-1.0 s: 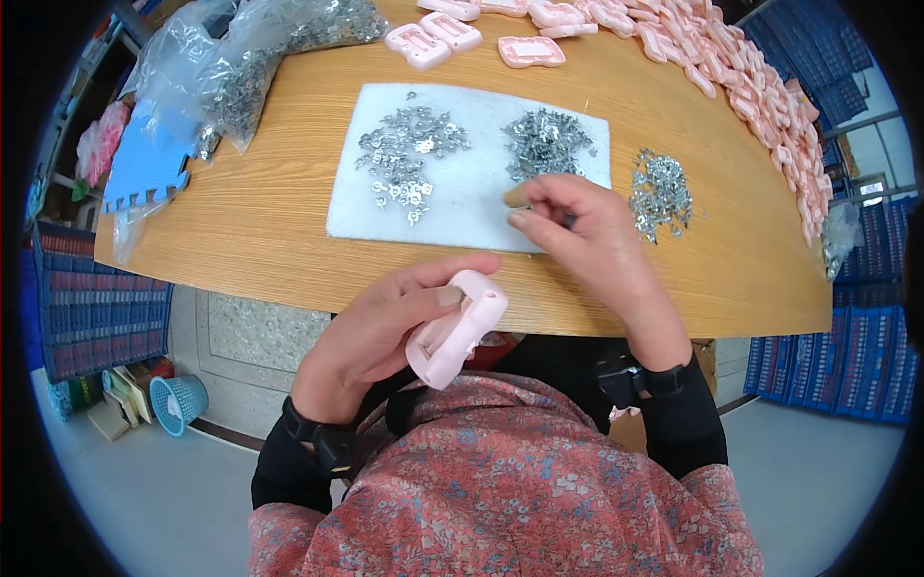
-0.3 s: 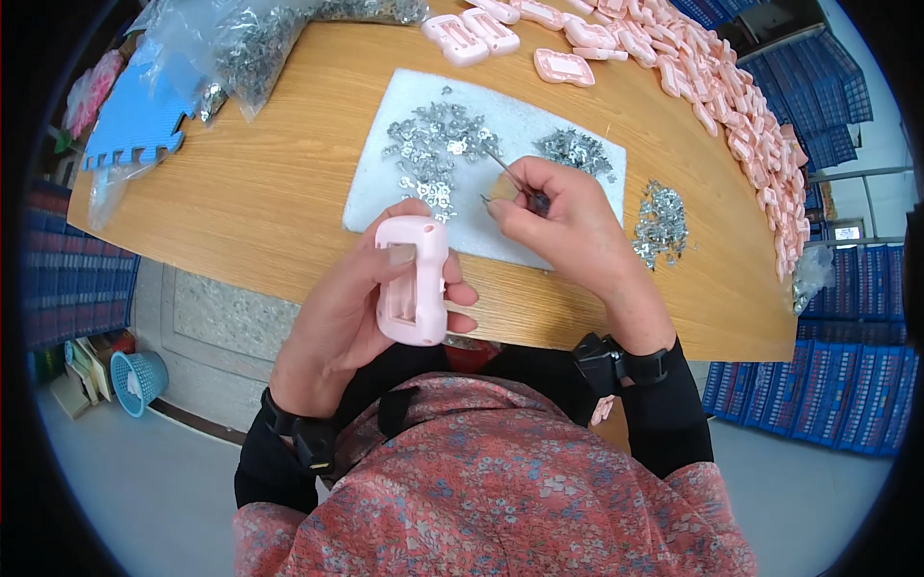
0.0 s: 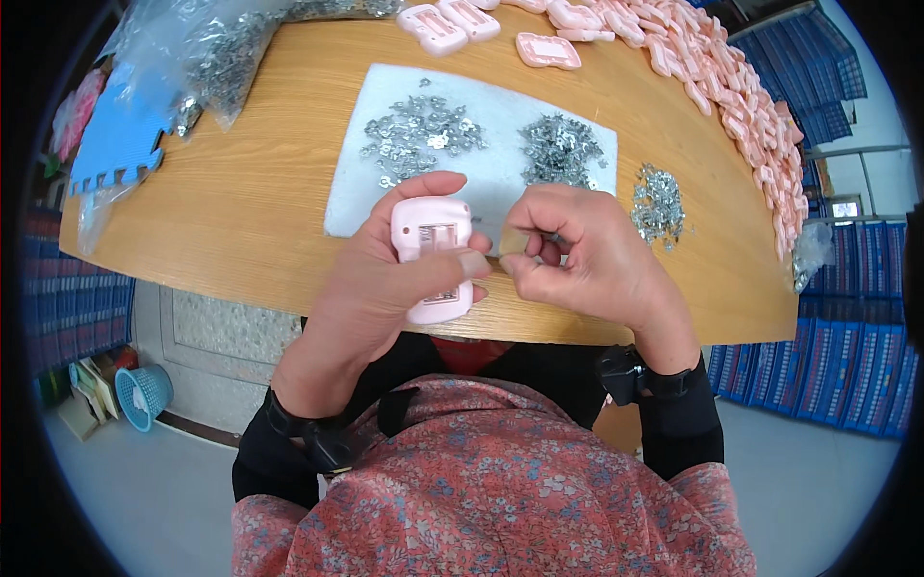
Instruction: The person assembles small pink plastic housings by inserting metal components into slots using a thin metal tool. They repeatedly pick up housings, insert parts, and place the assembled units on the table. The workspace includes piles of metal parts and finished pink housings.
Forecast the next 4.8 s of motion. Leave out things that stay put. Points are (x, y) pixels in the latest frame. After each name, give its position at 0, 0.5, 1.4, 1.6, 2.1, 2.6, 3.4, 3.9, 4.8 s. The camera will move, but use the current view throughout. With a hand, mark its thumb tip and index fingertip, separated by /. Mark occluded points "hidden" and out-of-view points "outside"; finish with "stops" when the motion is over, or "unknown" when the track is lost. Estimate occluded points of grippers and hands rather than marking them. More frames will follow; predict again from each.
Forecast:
pink plastic housing: (433, 260) (486, 276) (525, 321) (528, 324) (547, 342) (563, 335) (549, 312) (610, 336) hidden
thin metal tool with dark handle: (546, 237) (579, 249) (601, 276) (597, 277) (607, 287) (641, 292) (630, 286) hidden hidden
small metal contact: (492, 257) (538, 261) (556, 297) (555, 300) hidden hidden hidden hidden hidden
left hand: (470, 253)/(458, 182) (494, 218)/(521, 214) (531, 249)/(560, 267) (532, 254)/(560, 267) (547, 282)/(553, 278) (569, 302)/(566, 302) (572, 281)/(598, 304) (604, 319)/(613, 360) (554, 58)/(554, 29)
right hand: (519, 264)/(522, 249) (546, 268)/(548, 263) (574, 294)/(578, 288) (565, 300)/(564, 289) (577, 303)/(571, 302) (615, 303)/(602, 292) (598, 307)/(592, 288) (644, 343)/(638, 326) (696, 366)/(690, 353)

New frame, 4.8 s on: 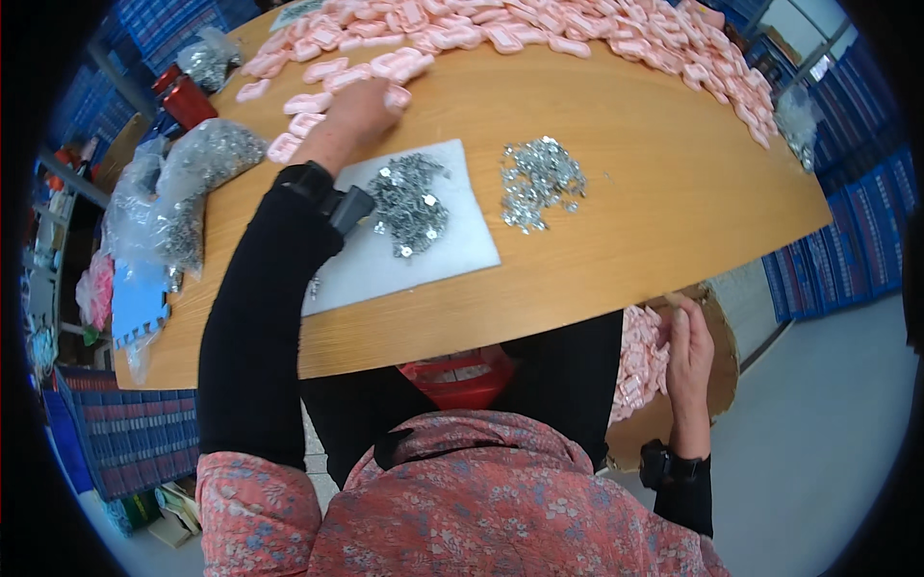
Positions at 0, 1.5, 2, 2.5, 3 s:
pink plastic housing: (387, 98) (393, 315) (464, 336) (443, 325) (448, 307)
thin metal tool with dark handle: hidden hidden (541, 314) (521, 289) (519, 262)
small metal contact: hidden hidden hidden (481, 310) (487, 287)
left hand: (395, 109)/(388, 84) (399, 295)/(424, 260) (497, 346)/(494, 286) (475, 324)/(466, 268) (470, 290)/(477, 257)
right hand: (679, 312)/(666, 300) (539, 224)/(550, 230) (509, 334)/(512, 336) (496, 305)/(491, 315) (500, 285)/(491, 284)

